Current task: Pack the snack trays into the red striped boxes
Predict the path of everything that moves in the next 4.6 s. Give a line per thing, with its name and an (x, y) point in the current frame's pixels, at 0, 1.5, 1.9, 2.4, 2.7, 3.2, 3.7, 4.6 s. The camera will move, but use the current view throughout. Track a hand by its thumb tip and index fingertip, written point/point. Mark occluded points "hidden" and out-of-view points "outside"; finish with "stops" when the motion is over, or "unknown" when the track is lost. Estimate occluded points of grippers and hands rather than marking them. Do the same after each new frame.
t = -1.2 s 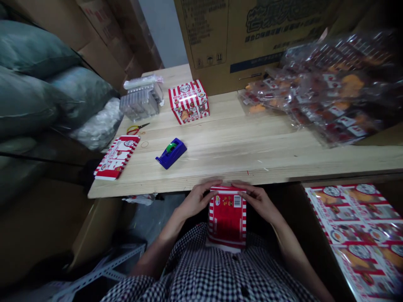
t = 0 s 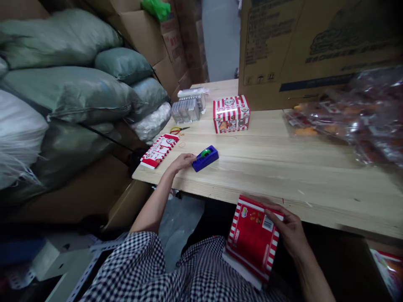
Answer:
red striped snack box: (253, 239) (256, 193) (259, 192) (264, 206) (252, 196) (244, 175) (249, 173) (246, 171)
clear wrapped snack tray: (307, 127) (307, 127) (307, 127) (307, 127) (307, 127) (307, 127) (314, 124) (300, 111)
left hand: (197, 159)/(194, 161) (257, 187)/(234, 159) (255, 185)/(233, 163) (250, 190)/(249, 168) (244, 186)/(248, 183) (231, 167)/(230, 162) (238, 170)/(237, 163) (230, 165)/(232, 161)
right hand: (267, 212)/(265, 206) (265, 203)/(260, 195) (270, 201)/(267, 193) (307, 188)/(308, 182) (288, 183)/(288, 181) (307, 162)/(313, 158) (325, 127)/(317, 133) (296, 107)/(294, 107)

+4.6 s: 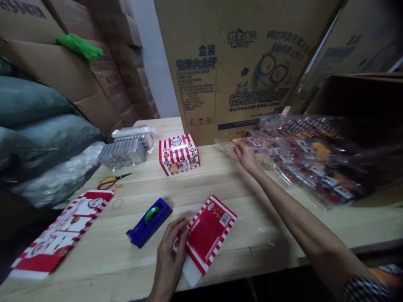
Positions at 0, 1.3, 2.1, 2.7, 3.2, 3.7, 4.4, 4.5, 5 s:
red striped snack box: (208, 235) (213, 250) (218, 263) (218, 267) (211, 265) (204, 284) (230, 268) (231, 271) (227, 271)
clear wrapped snack tray: (238, 150) outside (154, 300) outside (157, 295) (161, 300) hidden hidden hidden
left hand: (187, 233)/(189, 223) outside/(118, 296) (137, 292)/(133, 271) (145, 300)/(144, 270) (150, 284)/(149, 267) (170, 287)/(177, 262) (218, 301)/(219, 255) outside/(212, 245) (210, 275)/(215, 254)
right hand: (234, 148)/(233, 147) (221, 281)/(193, 237) (215, 297)/(196, 250) outside/(193, 253) (205, 299)/(192, 249) outside/(190, 254) (254, 260)/(246, 231) (253, 257)/(244, 235) (251, 260)/(243, 241)

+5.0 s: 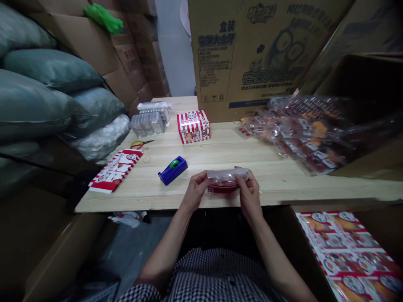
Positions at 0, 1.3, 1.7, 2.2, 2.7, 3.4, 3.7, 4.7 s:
red striped snack box: (225, 181) (222, 247) (221, 243) (222, 243) (224, 240) (224, 247) (223, 242) (227, 244)
left hand: (215, 180)/(218, 175) (207, 218)/(214, 212) (208, 217)/(215, 212) (213, 215)/(218, 213) (218, 210)/(221, 208) (216, 225)/(220, 215) (214, 219)/(218, 212) (217, 216)/(221, 213)
right hand: (240, 175)/(237, 170) (234, 218)/(229, 212) (236, 215)/(227, 210) (233, 214)/(226, 213) (230, 209)/(227, 207) (234, 220)/(228, 215) (238, 215)/(231, 210) (238, 219)/(234, 215)

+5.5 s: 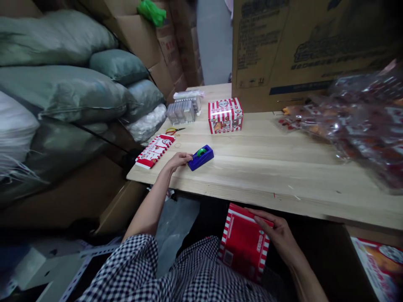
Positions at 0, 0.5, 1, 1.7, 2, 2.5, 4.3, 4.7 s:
red striped snack box: (246, 241) (244, 236) (252, 205) (261, 184) (262, 188) (384, 261) hidden hidden
red striped snack box: (156, 150) (156, 150) (156, 150) (156, 150) (156, 150) hidden (154, 149) (143, 132)
left hand: (195, 158)/(192, 160) (188, 162)/(187, 165) (208, 178)/(211, 177) (263, 183)/(250, 166) (258, 191)/(256, 173) (355, 300)/outside (158, 156)/(151, 155) (139, 150)/(145, 151)
right hand: (255, 216)/(248, 209) (256, 214)/(251, 208) (270, 205)/(268, 199) (271, 196)/(267, 181) (270, 201)/(268, 189) outside unknown

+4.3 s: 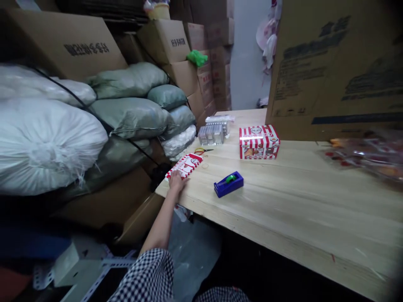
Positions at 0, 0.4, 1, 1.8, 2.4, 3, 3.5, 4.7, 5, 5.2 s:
red striped snack box: (184, 167) (179, 152) (340, 259) (347, 262) (325, 277) (293, 294) (286, 295) (283, 292) (289, 301) (289, 300)
left hand: (188, 175)/(182, 172) (175, 169)/(179, 169) (321, 263)/(301, 222) (327, 267)/(317, 249) (297, 236)/(289, 216) (264, 241)/(260, 229) (266, 240)/(265, 240) (267, 238)/(270, 231) (268, 241)/(274, 243) (272, 244)/(275, 246)

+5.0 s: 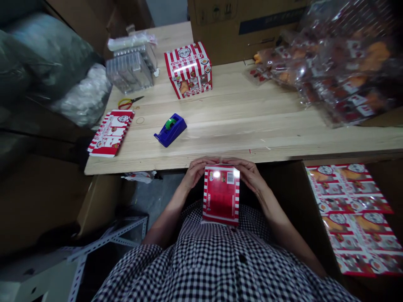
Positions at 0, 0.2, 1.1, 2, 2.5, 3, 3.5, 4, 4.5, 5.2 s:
red striped snack box: (222, 194) (222, 193) (222, 193) (223, 193) (228, 185) (228, 181) (237, 141) (235, 147) (237, 158) (211, 144)
left hand: (209, 165)/(214, 164) (212, 165)/(215, 165) (217, 163)/(220, 162) (209, 170)/(214, 156) (162, 133)/(160, 137) (153, 137)/(156, 141) (154, 138)/(155, 138) (228, 142)/(214, 126) (228, 139)/(216, 119) (209, 134)/(210, 133)
right hand: (234, 166)/(231, 164) (236, 167)/(231, 166) (230, 164)/(228, 164) (231, 168)/(227, 163) (235, 161)/(235, 158) (240, 158)/(241, 154) (252, 147)/(255, 138) (236, 156)/(241, 145) (254, 138)/(251, 129) (245, 134)/(245, 131)

